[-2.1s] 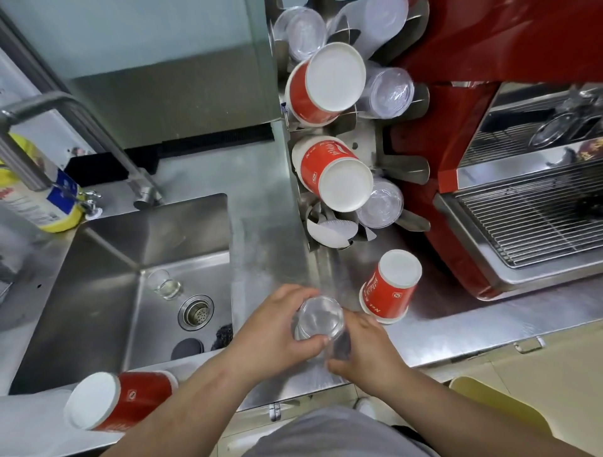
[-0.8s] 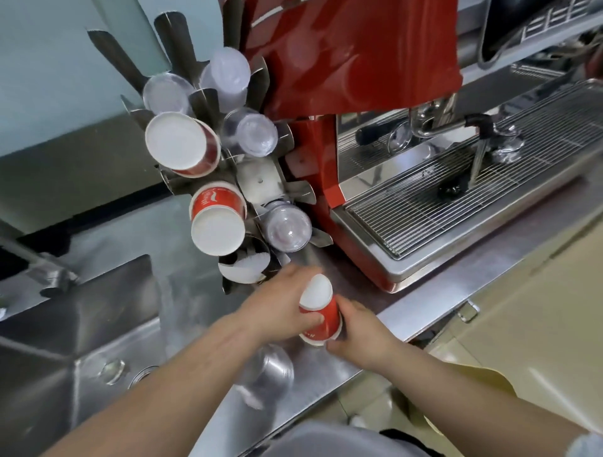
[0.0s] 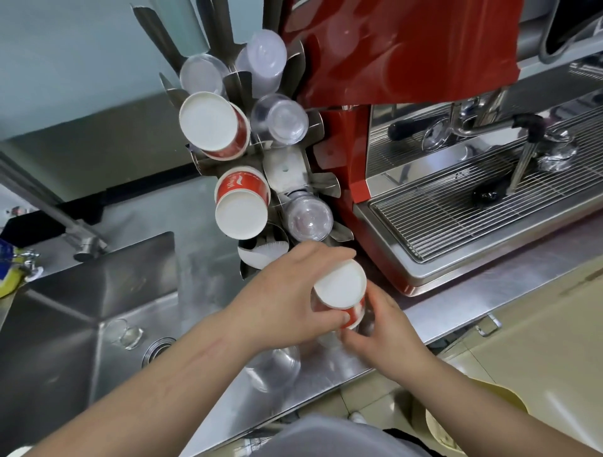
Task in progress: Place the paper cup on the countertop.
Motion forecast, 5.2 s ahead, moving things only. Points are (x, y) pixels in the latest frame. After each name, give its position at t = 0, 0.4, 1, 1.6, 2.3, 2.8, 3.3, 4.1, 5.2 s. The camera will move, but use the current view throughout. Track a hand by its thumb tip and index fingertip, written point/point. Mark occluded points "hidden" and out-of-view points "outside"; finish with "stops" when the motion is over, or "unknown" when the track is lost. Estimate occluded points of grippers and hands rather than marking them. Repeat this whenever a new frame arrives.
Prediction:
red paper cup: (341, 292) (336, 262) (2, 294) outside outside outside outside outside hidden
left hand: (349, 320)/(357, 251) (342, 310)/(341, 215) outside outside outside outside outside/(26, 436) outside/(9, 434) (255, 325)/(282, 289)
right hand: (334, 333)/(344, 279) (332, 310)/(352, 244) (137, 329)/(145, 235) outside outside/(30, 443) outside/(36, 437) outside/(84, 432) outside/(97, 440) (311, 324)/(300, 290)

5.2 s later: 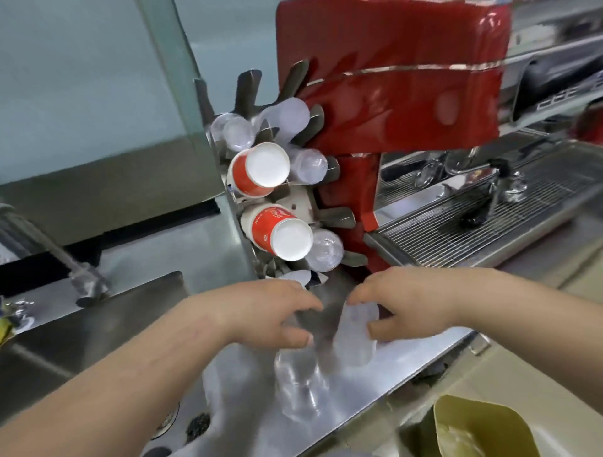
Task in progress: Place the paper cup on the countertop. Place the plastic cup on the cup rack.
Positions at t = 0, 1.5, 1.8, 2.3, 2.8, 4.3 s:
frosted plastic cup: (356, 333) (356, 302) (367, 317) (301, 317) (113, 395) outside
left hand: (313, 334)/(328, 303) (370, 300)/(383, 265) (387, 314)/(404, 267) (289, 339)/(282, 268) outside outside
right hand: (363, 329)/(344, 303) (361, 327)/(362, 281) (365, 332)/(363, 274) (314, 355)/(304, 283) (137, 451)/(121, 354) outside

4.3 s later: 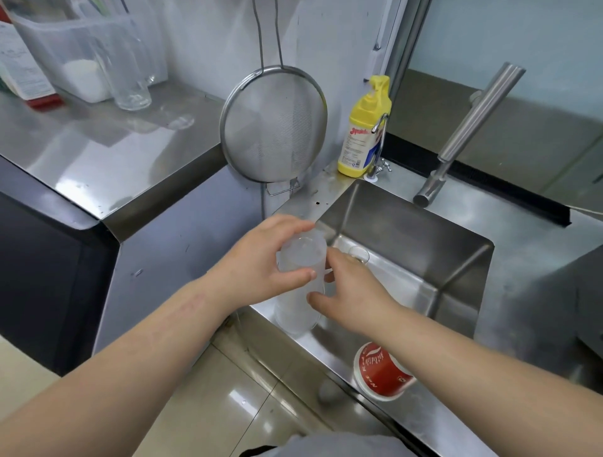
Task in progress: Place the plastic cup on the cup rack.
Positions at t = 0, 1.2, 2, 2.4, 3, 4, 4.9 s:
frosted plastic cup: (302, 264) (296, 290) (296, 300) (323, 287) outside hidden outside
left hand: (313, 272)/(316, 222) (295, 301)/(290, 244) (297, 329)/(291, 284) (315, 318)/(304, 268) (551, 242)/(550, 161) unknown
right hand: (309, 292)/(309, 252) (318, 294)/(313, 264) (301, 310)/(288, 263) (332, 298)/(321, 246) outside unknown

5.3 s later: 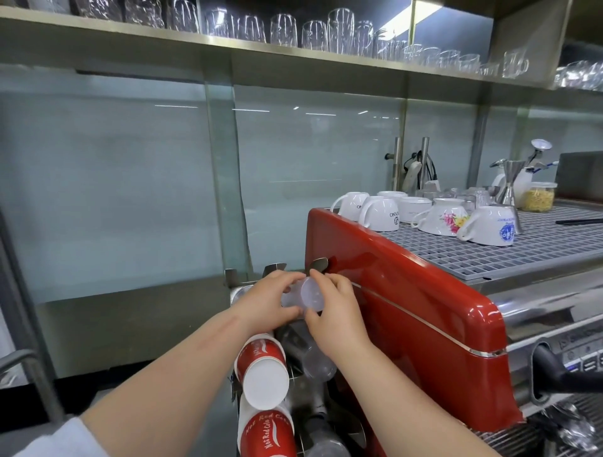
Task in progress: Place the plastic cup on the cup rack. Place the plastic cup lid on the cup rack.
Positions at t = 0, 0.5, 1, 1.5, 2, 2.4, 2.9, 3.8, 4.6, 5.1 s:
clear plastic cup: outside outside outside outside outside outside outside outside outside (354, 355)
left hand: (301, 310)/(306, 275) (297, 309)/(304, 283) (297, 311)/(301, 292) (275, 320)/(279, 303) (227, 383)/(252, 358) outside outside outside outside/(208, 430) (312, 367)/(324, 299)
right hand: (310, 308)/(311, 269) (308, 311)/(310, 280) (313, 318)/(312, 287) (311, 309)/(316, 299) (288, 379)/(270, 359) outside outside outside outside/(332, 433) (348, 403)/(393, 341)

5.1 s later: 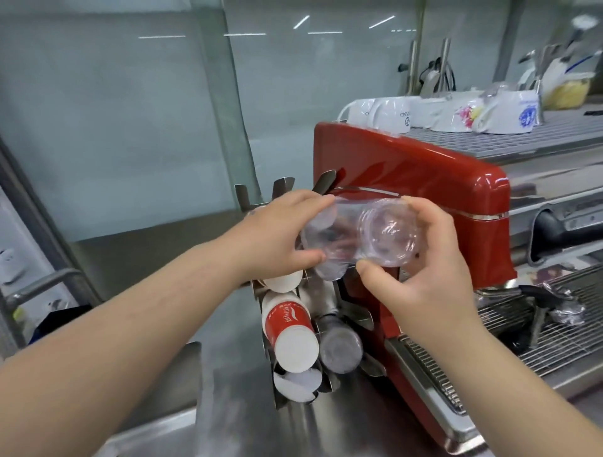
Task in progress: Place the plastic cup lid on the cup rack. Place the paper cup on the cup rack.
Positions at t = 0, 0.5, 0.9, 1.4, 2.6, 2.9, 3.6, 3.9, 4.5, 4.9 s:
clear plastic cup: (363, 232) (349, 247) (345, 248) (340, 246) (323, 255) (322, 254) (323, 257) (325, 261) stops
left hand: (324, 252)/(333, 193) (324, 261)/(337, 223) (322, 264)/(330, 244) (323, 260)/(329, 245) (313, 246)/(319, 246) (312, 245)/(321, 248) (313, 251)/(319, 248) (282, 240)/(284, 241) (126, 319)/(154, 297) outside
right hand: (357, 266)/(399, 202) (346, 271)/(367, 220) (341, 272)/(359, 223) (337, 268)/(349, 221) (321, 272)/(332, 231) (322, 271)/(329, 236) (327, 278)/(331, 249) (330, 267)/(328, 252) (178, 271)/(174, 256) outside/(13, 436)

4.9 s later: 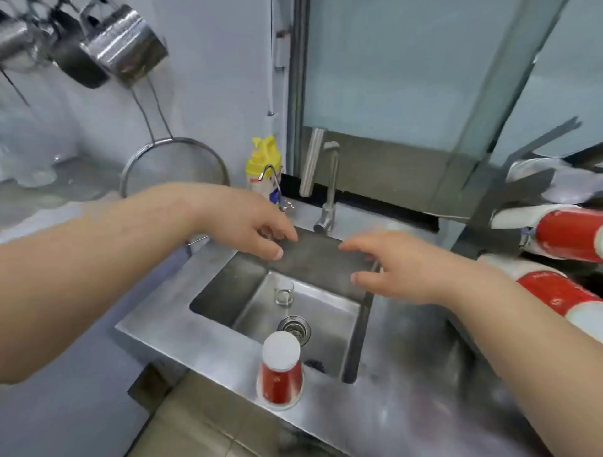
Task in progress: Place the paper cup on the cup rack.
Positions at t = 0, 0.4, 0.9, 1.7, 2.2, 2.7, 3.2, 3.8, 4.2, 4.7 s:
red paper cup: (281, 369) (281, 369) (272, 376) (313, 392) (438, 370) outside outside (576, 342) (553, 325) (549, 315)
left hand: (281, 255)/(298, 240) (247, 364)/(254, 317) (262, 409)/(267, 352) (281, 405)/(291, 366) (388, 371)/(406, 337) (553, 342)/(577, 299) (573, 345)/(575, 296) (539, 333)/(554, 289) (520, 323)/(531, 280) (519, 313)/(527, 274)
right hand: (349, 275)/(335, 242) (265, 360)/(269, 308) (265, 386)/(261, 333) (312, 418)/(316, 361) (450, 401)/(479, 333) outside outside (585, 369)/outside (559, 352)/(600, 314) (552, 337)/(587, 298)

